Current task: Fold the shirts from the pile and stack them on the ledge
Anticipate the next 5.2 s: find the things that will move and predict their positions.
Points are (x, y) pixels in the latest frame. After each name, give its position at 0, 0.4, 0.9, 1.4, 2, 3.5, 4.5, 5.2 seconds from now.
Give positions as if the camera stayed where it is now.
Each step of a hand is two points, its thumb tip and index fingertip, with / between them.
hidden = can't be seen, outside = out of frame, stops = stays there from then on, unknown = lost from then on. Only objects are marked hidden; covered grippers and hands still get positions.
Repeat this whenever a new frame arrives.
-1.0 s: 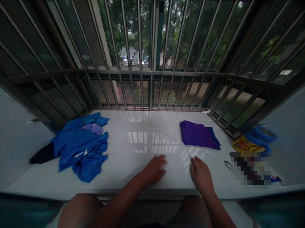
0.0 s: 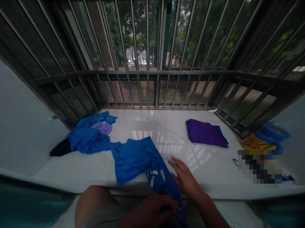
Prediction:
blue printed T-shirt: (142, 163) (149, 169) (157, 161) (168, 125) (156, 161) (148, 176) (160, 162) (154, 161)
left hand: (173, 214)/(179, 209) (145, 186)/(145, 194) (121, 149)/(125, 147) (109, 126)/(109, 113) (116, 168)/(115, 166) (108, 176)/(110, 173) (149, 147)/(148, 139) (171, 136)/(171, 139)
right hand: (175, 172)/(169, 163) (175, 167)/(168, 166) (186, 133)/(186, 139) (237, 131)/(228, 124) (168, 176)/(164, 172) (187, 169)/(188, 173) (192, 145)/(195, 143) (188, 140)/(189, 140)

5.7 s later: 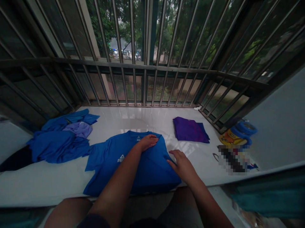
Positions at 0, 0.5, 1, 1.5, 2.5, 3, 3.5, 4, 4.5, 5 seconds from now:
blue printed T-shirt: (138, 163) (135, 164) (133, 163) (137, 163) (137, 164) (136, 164) (138, 162) (138, 155) (138, 166) (138, 165)
left hand: (159, 138)/(158, 137) (162, 147)/(163, 140) (97, 152)/(88, 157) (118, 162)/(118, 156) (95, 172)/(103, 166) (103, 156)/(107, 157) (118, 136)/(114, 139) (116, 124)/(113, 125) (100, 159)/(106, 155) (112, 142)/(112, 141)
right hand: (168, 160)/(168, 153) (161, 159)/(161, 149) (157, 158)/(158, 149) (158, 158)/(158, 150) (124, 150)/(123, 150) (142, 152)/(140, 149) (161, 138)/(162, 137) (163, 124)/(163, 124) (171, 158)/(167, 155) (162, 139)/(163, 137)

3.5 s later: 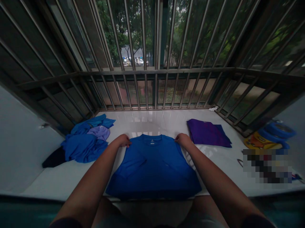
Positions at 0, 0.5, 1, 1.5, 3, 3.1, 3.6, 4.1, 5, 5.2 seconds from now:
blue printed T-shirt: (153, 165) (154, 158) (154, 169) (154, 168) (155, 151) (156, 153) (157, 166) (157, 160) (170, 155) (163, 155)
left hand: (133, 139)/(129, 142) (131, 127)/(128, 128) (118, 160)/(124, 157) (129, 144)/(129, 143) (129, 152)/(132, 147) (128, 154)/(132, 149) (112, 200)/(127, 185) (123, 165)/(124, 162) (122, 148)/(121, 148) (123, 149)/(124, 149)
right hand: (176, 141)/(176, 140) (177, 126)/(177, 126) (189, 162)/(183, 159) (177, 142)/(178, 140) (183, 148)/(179, 146) (184, 151)/(181, 148) (199, 189)/(189, 175) (196, 165)/(194, 165) (206, 144)/(209, 145) (185, 136)/(187, 135)

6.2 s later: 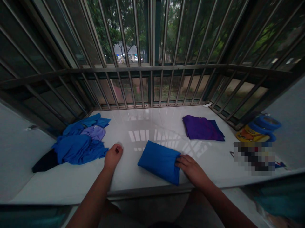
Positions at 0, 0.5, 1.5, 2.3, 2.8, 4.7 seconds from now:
blue printed T-shirt: (160, 162) (163, 159) (203, 128) stops
blue printed T-shirt: (79, 149) (79, 149) (79, 149) (98, 151) (134, 164) (162, 172)
left hand: (121, 149)/(121, 150) (121, 149)/(121, 150) (119, 148)/(120, 147) (142, 162)/(144, 162) (166, 197)/(169, 197) unknown
right hand: (181, 168)/(174, 166) (178, 153)/(180, 155) (213, 114)/(218, 115) (180, 161)/(180, 155) (167, 166)/(168, 155) (214, 113)/(208, 115)

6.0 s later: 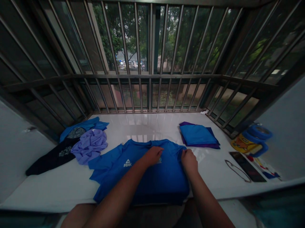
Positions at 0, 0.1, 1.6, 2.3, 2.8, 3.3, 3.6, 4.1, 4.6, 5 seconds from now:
left hand: (162, 152)/(164, 150) (166, 141)/(166, 143) (122, 165)/(120, 154) (111, 191)/(113, 188) (107, 210)/(118, 204) (124, 155)/(126, 153) (123, 148)/(120, 145) (129, 130)/(127, 132) (113, 168)/(114, 167) (121, 153)/(119, 150)
right hand: (184, 150)/(184, 152) (184, 148)/(183, 148) (164, 176)/(161, 169) (123, 156)/(125, 154) (125, 150)/(125, 150) (139, 140)/(137, 139) (173, 147)/(170, 142) (172, 133)/(172, 131) (189, 172)/(182, 170) (178, 155)/(179, 153)

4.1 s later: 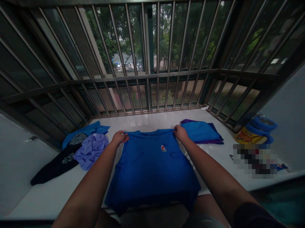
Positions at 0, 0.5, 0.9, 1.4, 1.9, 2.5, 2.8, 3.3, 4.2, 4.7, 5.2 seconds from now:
blue printed T-shirt: (152, 168) (153, 175) (152, 177) (152, 175) (155, 166) (160, 168) (160, 168) (159, 171) (160, 165) (157, 163) (157, 163)
left hand: (131, 132)/(128, 134) (117, 172)/(118, 170) (124, 156)/(122, 153) (126, 152)/(125, 150) (125, 134)/(124, 134) (125, 186)/(127, 184) (129, 182)/(129, 174) (124, 190)/(127, 183) (124, 167)/(125, 173) (127, 160)/(123, 158) (132, 168)/(132, 154)
right hand: (174, 131)/(174, 130) (194, 169)/(187, 168) (181, 153)/(182, 151) (176, 148)/(175, 143) (176, 131)/(175, 129) (197, 166)/(192, 161) (196, 166)/(192, 162) (198, 178)/(194, 172) (196, 157)/(194, 157) (189, 155)/(196, 157) (187, 157)/(186, 150)

